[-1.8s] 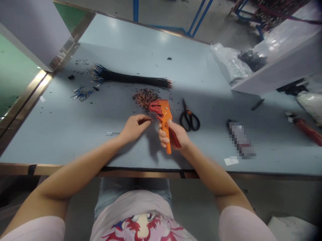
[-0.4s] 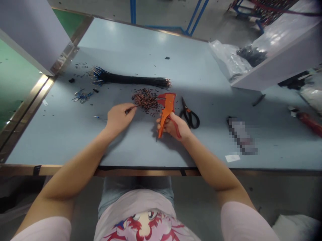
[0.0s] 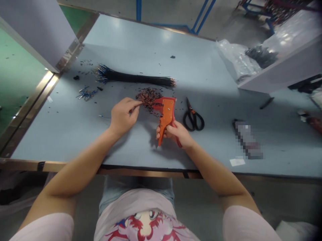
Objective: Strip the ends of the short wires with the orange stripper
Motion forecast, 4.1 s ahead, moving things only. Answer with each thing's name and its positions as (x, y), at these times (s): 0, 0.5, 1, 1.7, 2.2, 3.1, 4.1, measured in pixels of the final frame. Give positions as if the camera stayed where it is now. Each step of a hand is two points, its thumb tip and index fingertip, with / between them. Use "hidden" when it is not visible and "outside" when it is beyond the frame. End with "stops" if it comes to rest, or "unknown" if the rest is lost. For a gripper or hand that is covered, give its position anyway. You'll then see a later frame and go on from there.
orange wire stripper: (168, 116) (167, 119) (166, 120) (168, 120) (168, 121) (170, 122) (168, 124)
short black wire: (125, 112) (128, 112) (129, 112) (131, 112) (132, 113) (133, 120) (133, 120)
left hand: (138, 106)/(143, 103) (143, 109)/(145, 105) (144, 110)/(146, 107) (145, 111)/(147, 108) (145, 112)/(148, 109) (145, 114)/(147, 116) (147, 115)/(149, 116)
right hand: (167, 127)/(161, 122) (167, 133)/(160, 125) (165, 131)/(159, 126) (166, 131)/(161, 129) (166, 132)/(161, 131) (172, 129)/(167, 134) (169, 138)/(159, 137)

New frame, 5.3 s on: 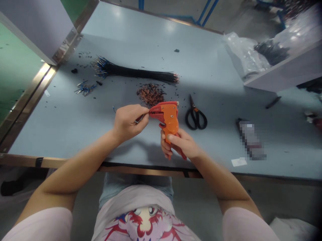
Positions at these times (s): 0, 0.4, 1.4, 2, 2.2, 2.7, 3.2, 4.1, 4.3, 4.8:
orange wire stripper: (171, 123) (175, 117) (148, 137) stops
short black wire: (134, 120) (131, 114) (113, 105) (124, 109) (109, 104) (132, 117) (117, 107) (110, 100) (108, 99) (116, 109)
left hand: (148, 114)/(149, 117) (146, 108)/(149, 107) (147, 112)/(150, 112) (145, 111)/(143, 114) (136, 102)/(136, 105) (152, 121)/(151, 125) (139, 101)/(140, 102) (133, 96)/(133, 97) (134, 96)/(134, 98) (137, 103)/(137, 103)
right hand: (167, 135)/(165, 139) (188, 134)/(164, 127) (151, 141)/(155, 131) (174, 118)/(171, 120) (177, 116)/(174, 114) (164, 125)/(161, 126) (173, 117)/(167, 113) (155, 134)/(157, 128) (154, 136)/(157, 129) (153, 137)/(156, 130)

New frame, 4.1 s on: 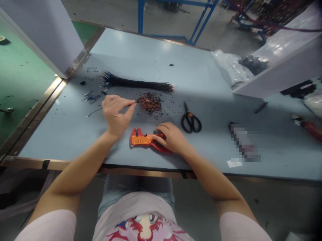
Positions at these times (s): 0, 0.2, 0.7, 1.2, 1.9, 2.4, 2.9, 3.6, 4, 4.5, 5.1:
orange wire stripper: (148, 141) (148, 141) (148, 141) (149, 141) (158, 128) (165, 120) (165, 120) (165, 124) (164, 124) (167, 124) (167, 120)
short black wire: (115, 106) (113, 106) (118, 115) (117, 115) (116, 111) (119, 111) (132, 114) (131, 120) (129, 121) (131, 122) (119, 111)
left hand: (134, 103)/(134, 104) (134, 103)/(135, 105) (137, 110)/(137, 110) (135, 108)/(135, 108) (132, 102)/(131, 103) (135, 103)/(136, 103) (145, 112)/(147, 112) (145, 116)/(148, 117) (145, 117)/(147, 118) (146, 117)/(149, 119) (134, 107)/(139, 105)
right hand: (153, 137)/(155, 132) (152, 139)/(155, 133) (151, 140)/(155, 134) (152, 154)/(151, 134) (163, 135)/(159, 124) (167, 125)/(157, 124) (166, 123)/(155, 124) (164, 133)/(156, 134) (163, 133)/(157, 134) (165, 131)/(162, 136) (167, 126)/(165, 122)

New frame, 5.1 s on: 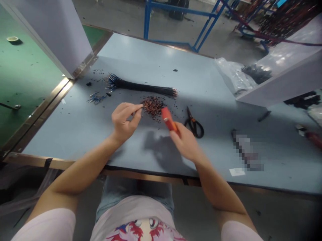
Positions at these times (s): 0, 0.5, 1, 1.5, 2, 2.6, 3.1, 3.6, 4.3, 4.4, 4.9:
orange wire stripper: (171, 124) (153, 141) (155, 142) (155, 142) (155, 142) (155, 142) (155, 142) (153, 142) (168, 127) (170, 127) (172, 127)
short black wire: (125, 114) (130, 119) (137, 125) (121, 112) (143, 128) (150, 130) (129, 113) (124, 105) (144, 123) (145, 124) (147, 126)
left hand: (140, 110)/(144, 108) (153, 125)/(158, 123) (158, 132)/(162, 130) (140, 105)/(141, 106) (157, 126)/(159, 125) (159, 132)/(163, 131) (142, 107)/(144, 107) (132, 102)/(133, 102) (155, 122)/(157, 122) (155, 123)/(158, 122) (157, 125)/(161, 126)
right hand: (170, 130)/(169, 126) (157, 140)/(160, 129) (166, 135)/(163, 135) (180, 124)/(175, 120) (166, 132)/(165, 129) (175, 131)/(173, 135) (165, 135)/(165, 135) (159, 147)/(157, 138) (171, 128)/(162, 130) (172, 131)/(163, 132) (174, 131)/(164, 133)

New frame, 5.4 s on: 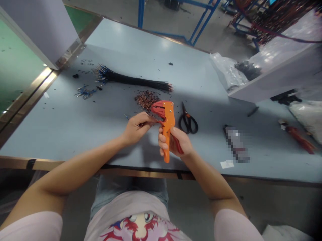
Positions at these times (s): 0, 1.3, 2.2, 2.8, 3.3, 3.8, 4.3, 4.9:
orange wire stripper: (168, 123) (165, 122) (171, 113) (169, 113) (192, 108) (193, 108) (190, 112) (190, 109)
short black wire: (141, 124) (137, 121) (131, 111) (126, 108) (162, 146) (153, 131) (144, 117) (140, 115)
left hand: (152, 122)/(158, 123) (147, 121)/(151, 120) (140, 111)/(143, 111) (135, 107)/(137, 107) (165, 148)/(169, 147) (152, 118)/(156, 117) (150, 124)/(153, 122) (146, 108)/(146, 105)
right hand: (169, 126)/(161, 131) (165, 117)/(160, 126) (174, 111)/(167, 115) (171, 111)/(165, 115) (199, 105)/(192, 107) (194, 107)/(192, 109) (191, 108)/(189, 111) (190, 108)/(185, 111)

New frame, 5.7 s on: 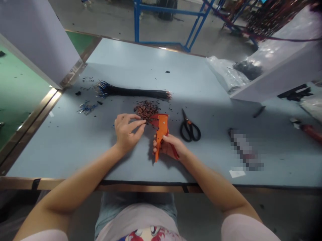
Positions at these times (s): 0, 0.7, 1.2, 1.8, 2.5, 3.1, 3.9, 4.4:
short black wire: (131, 125) (130, 130) (130, 131) (130, 131) (131, 133) (132, 134) (128, 132) (130, 132)
left hand: (143, 123)/(145, 122) (142, 124)/(144, 124) (143, 126)/(145, 126) (144, 127)/(146, 127) (145, 128)/(146, 129) (145, 129)/(147, 129) (142, 126)/(145, 127) (143, 127)/(146, 127)
right hand: (162, 137)/(156, 137) (160, 140)/(154, 141) (160, 142)/(154, 143) (161, 143)/(155, 144) (160, 144)/(158, 149) (160, 146)/(163, 151) (163, 146)/(154, 146) (164, 146)/(154, 146)

